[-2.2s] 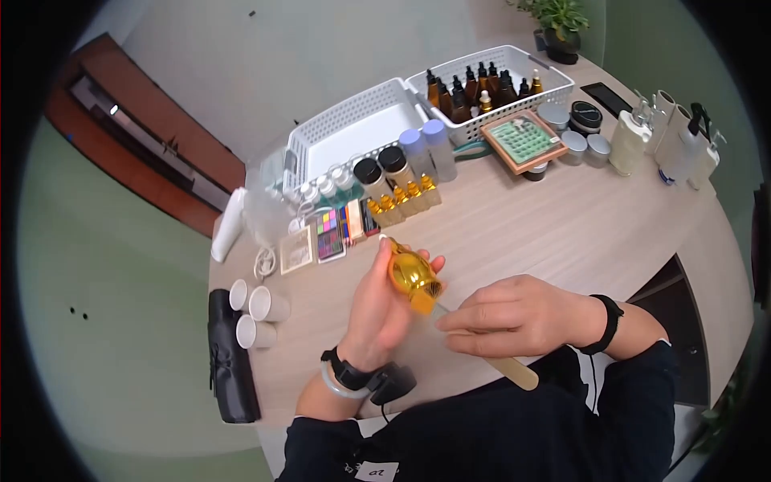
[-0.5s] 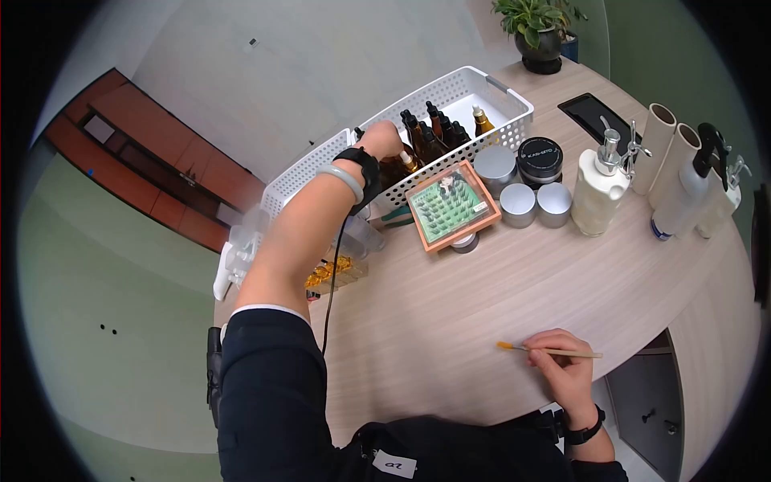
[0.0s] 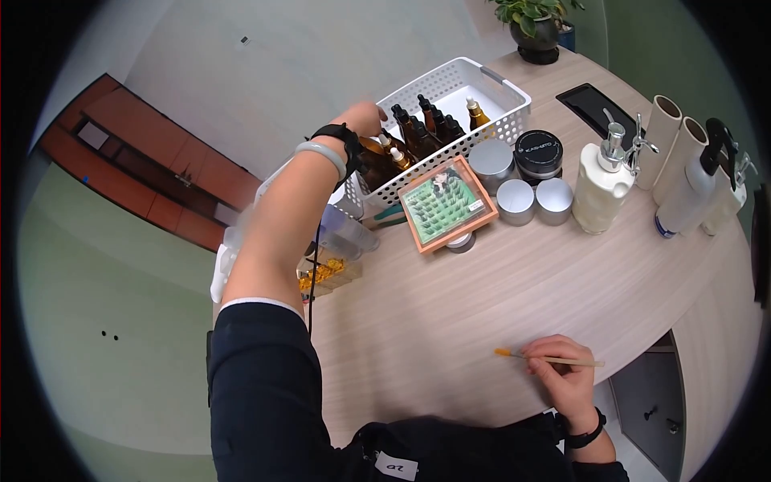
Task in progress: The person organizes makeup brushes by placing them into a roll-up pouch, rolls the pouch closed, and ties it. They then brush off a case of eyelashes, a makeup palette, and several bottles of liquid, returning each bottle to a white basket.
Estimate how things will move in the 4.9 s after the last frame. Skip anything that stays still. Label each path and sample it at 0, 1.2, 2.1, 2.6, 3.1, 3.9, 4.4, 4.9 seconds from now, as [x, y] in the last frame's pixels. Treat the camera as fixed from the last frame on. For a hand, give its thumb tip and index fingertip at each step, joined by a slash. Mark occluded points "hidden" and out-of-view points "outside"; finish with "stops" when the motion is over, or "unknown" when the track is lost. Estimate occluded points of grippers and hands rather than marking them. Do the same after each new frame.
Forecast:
flat brush with wooden handle: [548, 359] [548, 357] [382, 414] [259, 378] [219, 371] [238, 386] [242, 403] [253, 406]
dark brown dropper bottle: hidden [380, 135] [293, 387] [256, 385] [246, 388] [252, 372] [263, 366] [259, 361]
left hand: [377, 130]/[383, 123] [367, 129]/[365, 121] [293, 382]/[296, 366] [272, 399]/[261, 382] [241, 375]/[251, 364] [229, 342]/[251, 339] [241, 335]/[266, 343] [244, 337]/[263, 338]
right hand: [530, 361]/[531, 356] [528, 360]/[526, 353] [375, 415]/[382, 399] [257, 383]/[263, 375] [216, 369]/[218, 364] [243, 385]/[239, 382] [252, 411]/[242, 402] [260, 404]/[248, 397]

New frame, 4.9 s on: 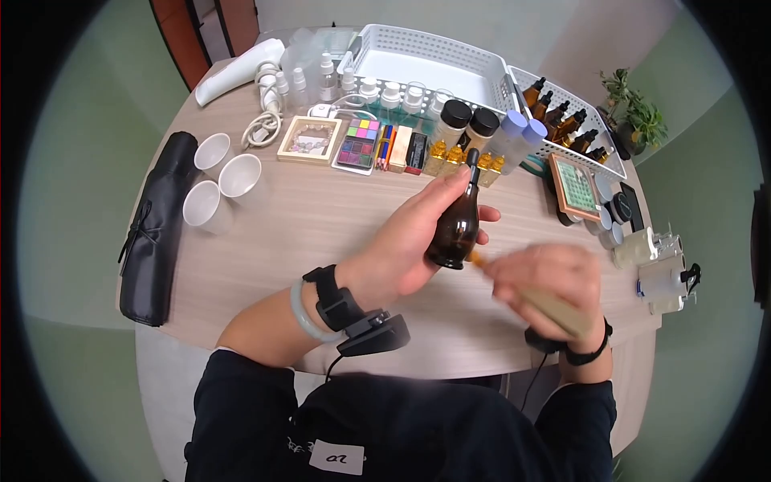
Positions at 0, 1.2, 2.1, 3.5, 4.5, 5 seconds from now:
flat brush with wooden handle: [530, 295] [512, 290] [508, 317] [616, 314] stops
dark brown dropper bottle: [458, 221] [470, 214] [464, 217] [581, 98] hidden hidden
left hand: [458, 172]/[483, 193] [456, 175]/[479, 191] [442, 167]/[478, 198] [595, 99]/[582, 88] [548, 108]/[543, 104] [592, 117]/[587, 107]
right hand: [498, 294]/[497, 279] [490, 273]/[484, 263] [492, 307]/[489, 301] [615, 309]/[610, 306] stops

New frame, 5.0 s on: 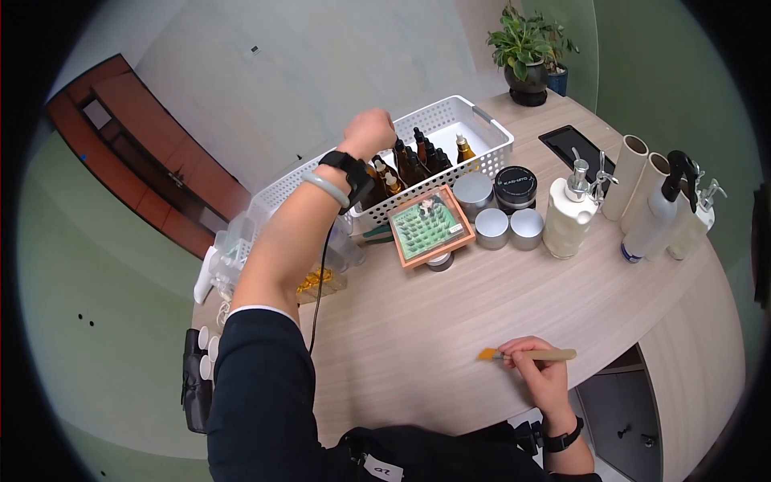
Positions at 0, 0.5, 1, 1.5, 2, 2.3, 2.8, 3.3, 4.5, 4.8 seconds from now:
flat brush with wooden handle: [526, 354] [525, 355] [523, 354] [410, 384] [233, 332] [235, 311] [213, 327] [200, 369] [202, 344] [208, 329]
large amber dropper bottle: [407, 165] [408, 168] [381, 147] [270, 355] [260, 360] [241, 351] [239, 361] [221, 348] [256, 335] [246, 335]
left hand: [388, 142]/[384, 134] [414, 169]/[402, 158] [369, 135]/[363, 129] [273, 348]/[273, 328] [268, 367]/[254, 353] [248, 364]/[237, 343] [226, 341]/[233, 323] [196, 307]/[208, 304] [230, 299]/[247, 303] [222, 296]/[234, 302]
right hand: [515, 353]/[509, 351] [513, 352]/[505, 352] [516, 348]/[507, 350] [406, 377]/[403, 375] [228, 326]/[239, 337] [225, 297]/[238, 309] [208, 320]/[219, 319] [200, 368]/[210, 370] [209, 349]/[208, 341] [209, 331]/[211, 328]

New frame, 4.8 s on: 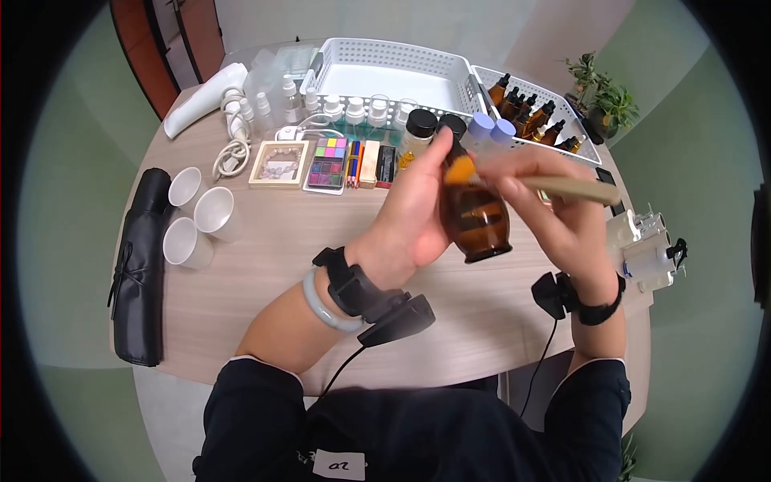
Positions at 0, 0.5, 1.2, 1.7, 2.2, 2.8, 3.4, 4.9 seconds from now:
flat brush with wooden handle: [534, 183] [561, 211] [507, 269] [565, 262] [586, 300] [649, 264] [706, 224] [697, 217]
large amber dropper bottle: [473, 208] [468, 213] [474, 204] [473, 197] [481, 229] [595, 159] [581, 132] hidden
left hand: [448, 130]/[485, 153] [467, 135]/[485, 163] [458, 141]/[484, 171] [438, 140]/[479, 162] [472, 175]/[496, 206] [611, 130]/[602, 143] [597, 128]/[585, 124] [546, 109]/[534, 97]
right hand: [504, 182]/[501, 178] [525, 215]/[527, 215] [487, 255]/[479, 249] [539, 265]/[536, 258] [566, 296]/[578, 289] [642, 259]/[640, 250] [709, 220]/[706, 206] [696, 210]/[689, 205]

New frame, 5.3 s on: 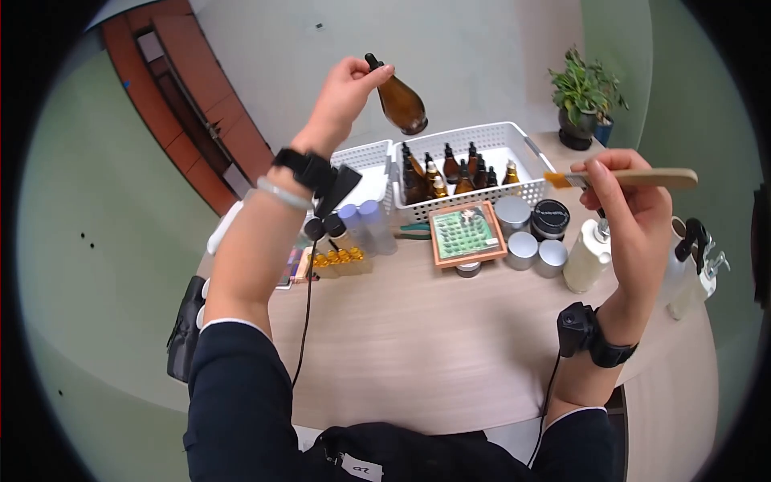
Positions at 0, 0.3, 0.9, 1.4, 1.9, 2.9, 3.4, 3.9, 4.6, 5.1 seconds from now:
flat brush with wooden handle: [619, 178] [496, 248] [302, 305] [275, 304] [261, 308] [281, 357] [294, 301] [299, 351] [292, 315] [296, 340]
large amber dropper bottle: [399, 101] [331, 295] [276, 340] [252, 337] [272, 326] [301, 320] [308, 324] [307, 315] [309, 319] [295, 310]
left hand: [392, 75]/[377, 79] [345, 268]/[335, 251] [302, 350]/[292, 330] [267, 321]/[270, 303] [259, 277]/[282, 275] [288, 273]/[308, 288] [297, 273]/[315, 290] [293, 269]/[311, 283] [296, 275]/[311, 283] [283, 266]/[298, 280]
right hand: [596, 162]/[589, 166] [467, 251]/[468, 237] [293, 317]/[302, 315] [275, 309]/[271, 307] [256, 308]/[259, 303] [280, 367]/[270, 357] [288, 306]/[286, 301] [297, 349]/[286, 343] [288, 316]/[284, 311] [298, 338]/[286, 334]

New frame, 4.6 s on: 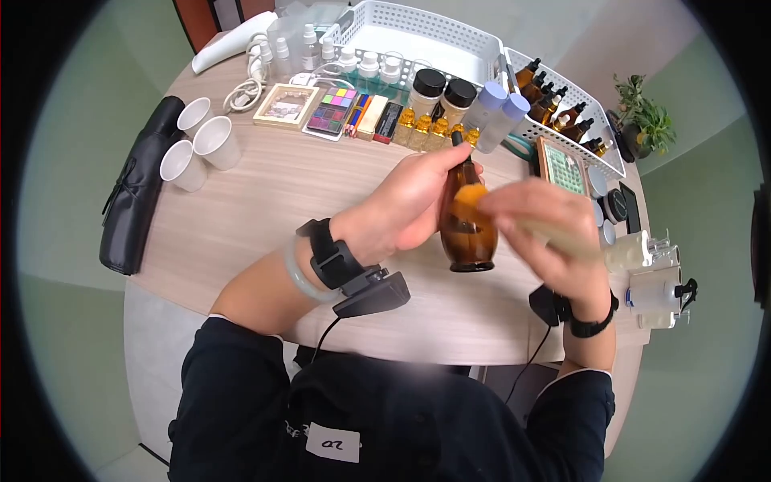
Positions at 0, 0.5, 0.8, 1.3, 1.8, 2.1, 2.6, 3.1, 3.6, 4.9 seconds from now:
flat brush with wooden handle: [530, 223] [542, 267] [537, 205] [562, 251] [534, 299] [646, 264] [720, 269] [722, 280] [722, 279] [719, 271]
large amber dropper bottle: [466, 214] [461, 196] [455, 207] [459, 202] [444, 197] [483, 188] [631, 113] [589, 108] [563, 117] [549, 112]
left hand: [459, 141]/[480, 164] [468, 123]/[467, 152] [464, 132]/[475, 165] [445, 130]/[463, 164] [447, 132]/[468, 164] [507, 120]/[511, 152] [660, 101]/[645, 100] [612, 102]/[601, 97] [577, 112]/[573, 110] [552, 84]/[551, 77]
right hand: [506, 217]/[500, 207] [516, 257]/[509, 249] [505, 193]/[500, 181] [532, 248]/[528, 241] [512, 288]/[516, 281] [635, 243]/[642, 237] [724, 255]/[723, 242] [727, 273]/[726, 257] [727, 274]/[725, 257] [724, 265]/[720, 248]

